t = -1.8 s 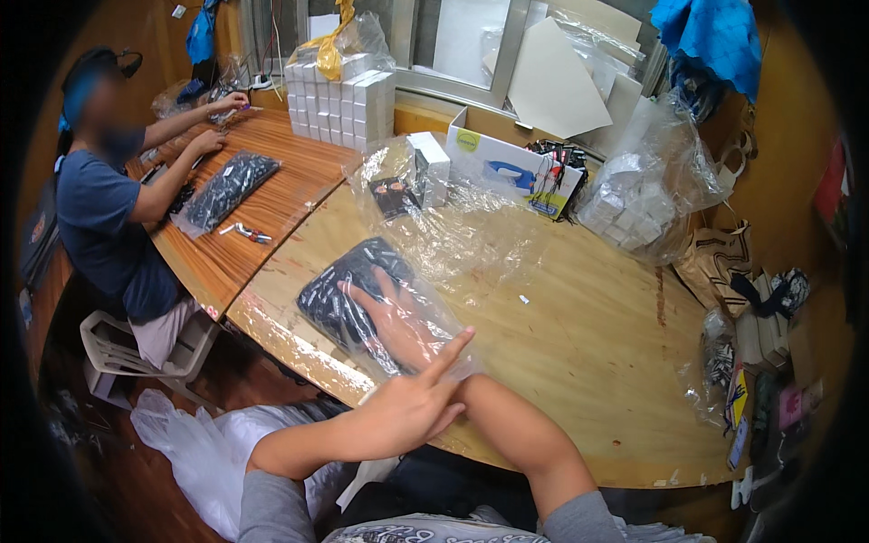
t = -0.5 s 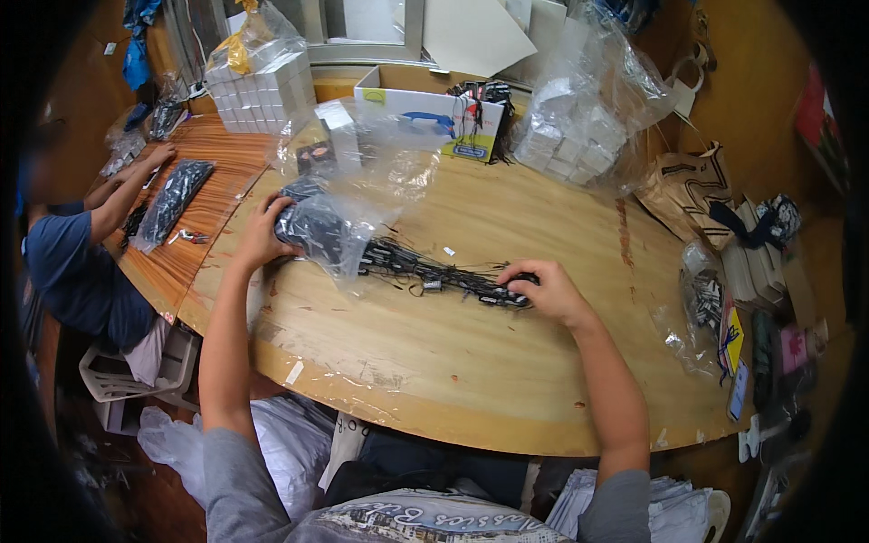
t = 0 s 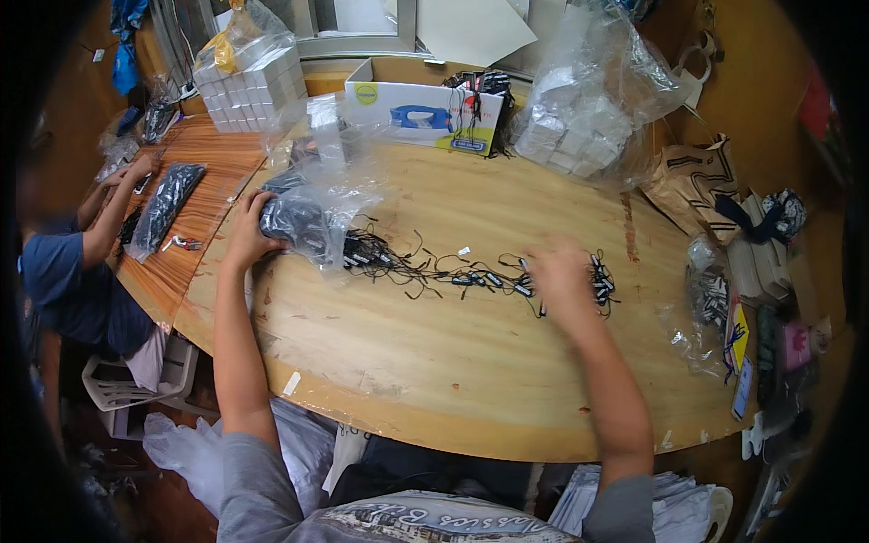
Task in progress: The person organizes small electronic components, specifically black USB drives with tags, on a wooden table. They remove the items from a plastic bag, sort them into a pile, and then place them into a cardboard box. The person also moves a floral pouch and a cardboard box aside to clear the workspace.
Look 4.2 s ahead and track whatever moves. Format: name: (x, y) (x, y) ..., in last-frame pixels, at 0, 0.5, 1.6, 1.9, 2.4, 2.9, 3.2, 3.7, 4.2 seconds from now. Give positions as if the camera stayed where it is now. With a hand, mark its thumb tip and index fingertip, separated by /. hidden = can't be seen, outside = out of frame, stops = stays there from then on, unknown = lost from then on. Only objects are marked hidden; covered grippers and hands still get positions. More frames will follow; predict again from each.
clear plastic bag of black cords: (307, 224) (303, 221) (260, 183) (231, 178) (220, 177) stops
crumpled clear plastic wrap: (339, 163) (339, 163) (297, 170) (267, 188) (263, 195) stops
open white cardboard box with iron picture: (424, 111) (424, 111) (424, 111) (424, 111) (424, 111) (424, 111) (419, 133) (382, 207) (377, 214)
left hand: (282, 248)/(272, 198) (286, 250)/(275, 198) (256, 234)/(265, 216) (213, 214)/(217, 201) (181, 214)/(188, 211) (414, 104)/(432, 77) (418, 127)/(430, 119) (350, 215)/(364, 196) (425, 266)/(394, 244)
right hand: (524, 275)/(523, 256) (435, 271)/(435, 262) outside outside outside (774, 448)/(789, 424) (789, 391)/(815, 367) (613, 196)/(604, 182) (520, 180)/(516, 170)

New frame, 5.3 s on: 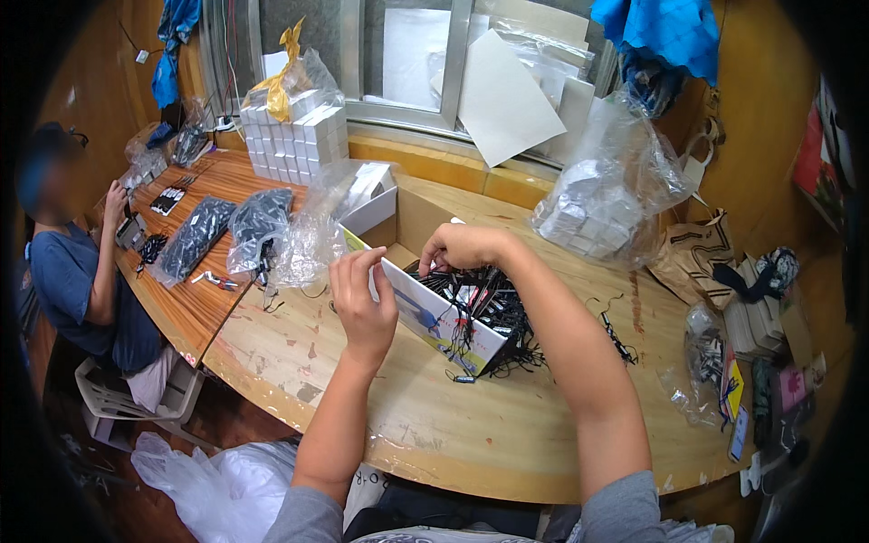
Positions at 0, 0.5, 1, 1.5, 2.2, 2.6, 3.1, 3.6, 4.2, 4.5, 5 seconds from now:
bundle of black hang tags on cords: hidden hidden hidden hidden (463, 303) (448, 315) (442, 296) (446, 286) (452, 266) (454, 249) (470, 257)
left hand: (375, 265)/(379, 251) (435, 246)/(434, 230) (421, 209)/(409, 199) (436, 288)/(418, 293) (460, 327)/(452, 327) (425, 334)/(417, 337) (411, 293)/(404, 290) (426, 272)/(416, 272) (420, 197)/(401, 163) (450, 253)/(423, 209) (466, 223)/(472, 225)
right hand: (443, 263)/(426, 270) (452, 216)/(438, 211) (467, 224)/(458, 208) (544, 270)/(533, 261) (506, 319)/(494, 280) (463, 337)/(444, 281) (433, 297)/(416, 281) (436, 267)/(429, 262) (439, 227)/(429, 253) (456, 168)/(438, 197) (493, 168)/(466, 195)

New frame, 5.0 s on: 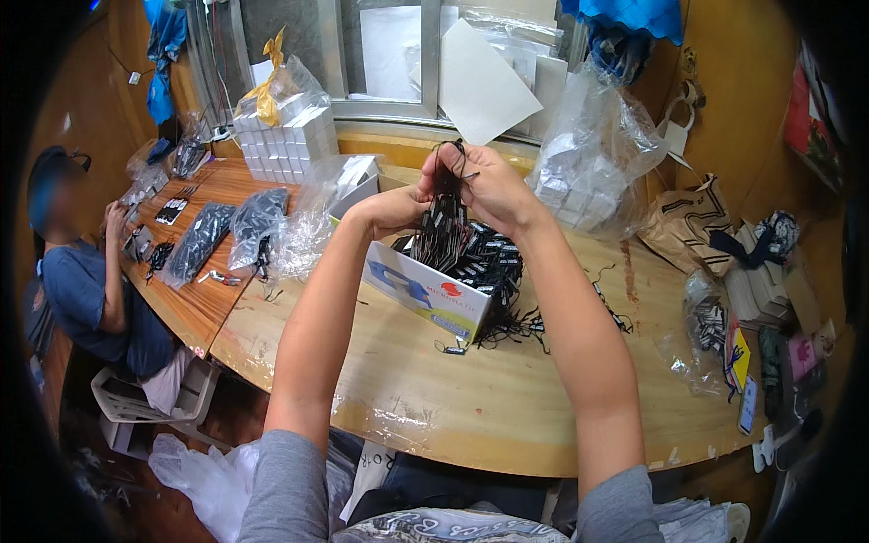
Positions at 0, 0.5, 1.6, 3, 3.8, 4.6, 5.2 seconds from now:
open white cardboard box with iron picture: (428, 271) (428, 271) (428, 271) (433, 254) (428, 250) stops
bundle of black hang tags on cords: (443, 231) (457, 256) (527, 148) (592, 401) (595, 428) (591, 426) (605, 422)
large bunch of black corded hang tags: (489, 262) (489, 262) (489, 262) (489, 262) (489, 262) (514, 255) (513, 260)
left hand: (441, 201)/(448, 203) (441, 244)/(445, 243) (420, 255)/(436, 233) (512, 312)/(536, 285) (498, 310)/(496, 306) (503, 306)/(504, 300) (485, 320)/(495, 299)
right hand: (447, 143)/(427, 171) (484, 286)/(477, 299) outside (643, 379)/(618, 390) (628, 387)/(616, 387) (631, 360)/(613, 372) (642, 360)/(617, 377)

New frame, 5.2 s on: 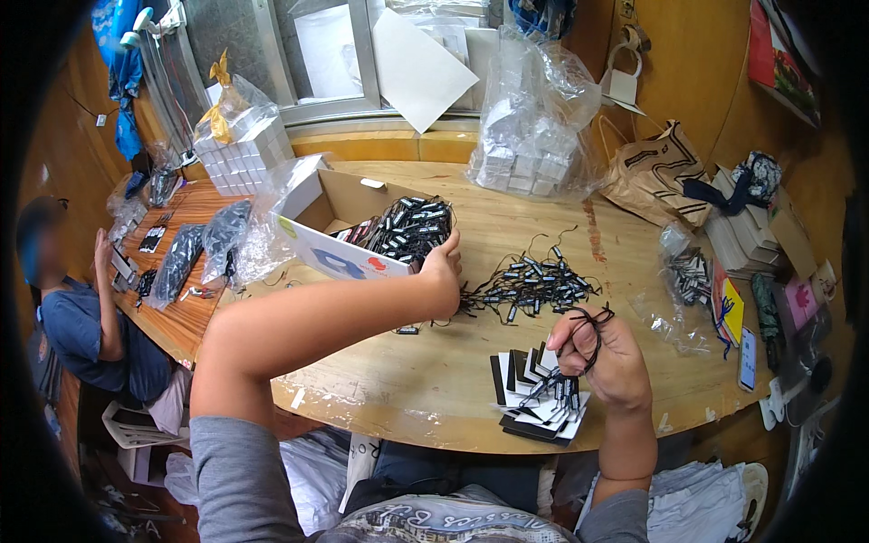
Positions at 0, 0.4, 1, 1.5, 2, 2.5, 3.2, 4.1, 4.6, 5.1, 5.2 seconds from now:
open white cardboard box with iron picture: (364, 238) (364, 238) (364, 238) (364, 238) (364, 238) (349, 235) (346, 231) (337, 235) stops
bundle of black hang tags on cords: (543, 394) (542, 383) (538, 377) (530, 366) (536, 368) (529, 368) (521, 364) (407, 319) (443, 221) (454, 222) (452, 232)
large bunch of black corded hang tags: (411, 229) (412, 230) (409, 219) (412, 227) (408, 220) (383, 217) (387, 217) (377, 212) (389, 212) (378, 211) (374, 211)
left hand: (437, 298)/(448, 276) (434, 297)/(433, 289) (465, 286)/(460, 273) (456, 278)/(450, 276) (452, 265)/(448, 261) (433, 245)/(431, 242) (438, 234)/(436, 232) (370, 140)/(373, 135) (363, 150)/(363, 151) (359, 141)/(361, 148) (358, 131)/(364, 141)
right hand: (579, 322)/(553, 343) (576, 312)/(547, 337) (578, 285)/(553, 309) (583, 282)/(560, 303) (593, 288)/(567, 311) (582, 288)/(559, 312) (574, 299)/(553, 320) (407, 234)/(420, 176) (423, 85)/(436, 41) (449, 115)/(455, 117) (427, 132)/(434, 126)

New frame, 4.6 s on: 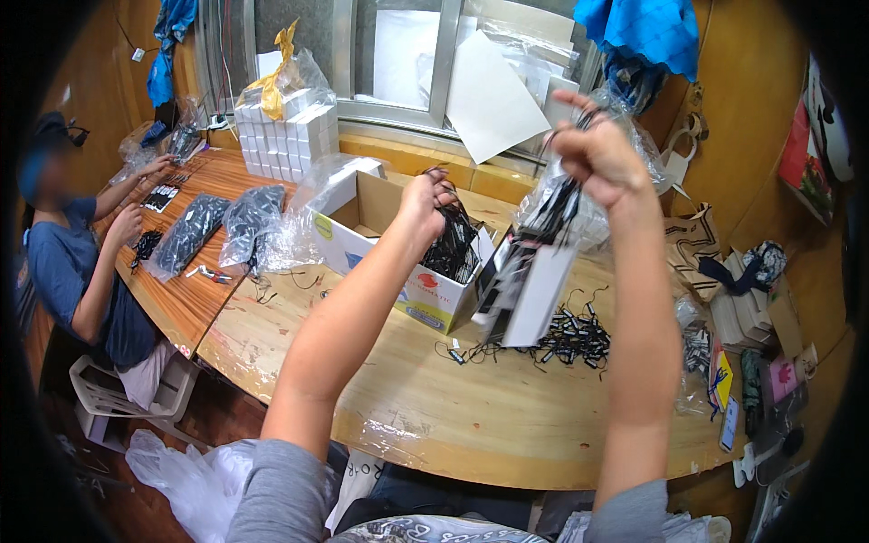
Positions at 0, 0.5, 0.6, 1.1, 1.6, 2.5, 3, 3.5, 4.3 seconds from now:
bundle of black hang tags on cords: (532, 271) (508, 263) (505, 274) (501, 268) (498, 268) (494, 271) stops
left hand: (434, 171)/(436, 173) (440, 163)/(441, 170) (445, 153)/(448, 165) (466, 147)/(464, 158) (419, 176)/(415, 176) (482, 142)/(468, 160) (494, 154)/(485, 139) (456, 202)/(454, 206) (476, 130)/(468, 130)
right hand: (551, 138)/(562, 95) (527, 159)/(531, 162) (503, 170)/(510, 166) (492, 176)/(499, 145) (477, 187)/(491, 168) (478, 155)/(457, 166) (457, 189)/(459, 168) (470, 185)/(479, 159) (473, 182)/(480, 153)

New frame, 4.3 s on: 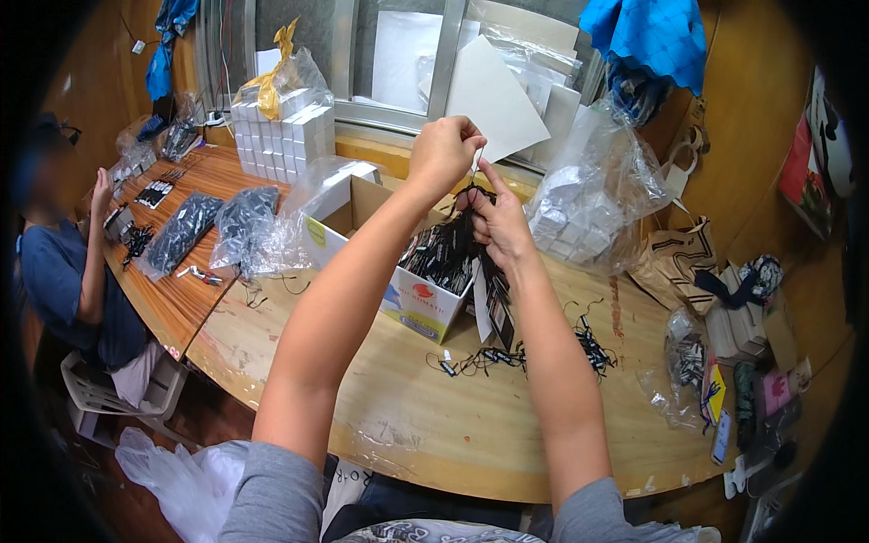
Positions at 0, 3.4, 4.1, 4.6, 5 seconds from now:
gray and white hang tags with cords: hidden (393, 413) (366, 398) (348, 387) (343, 390)
left hand: (478, 139)/(470, 138) (584, 401)/(589, 385) (526, 410)/(512, 390) (424, 414)/(430, 384) (429, 399)/(426, 392)

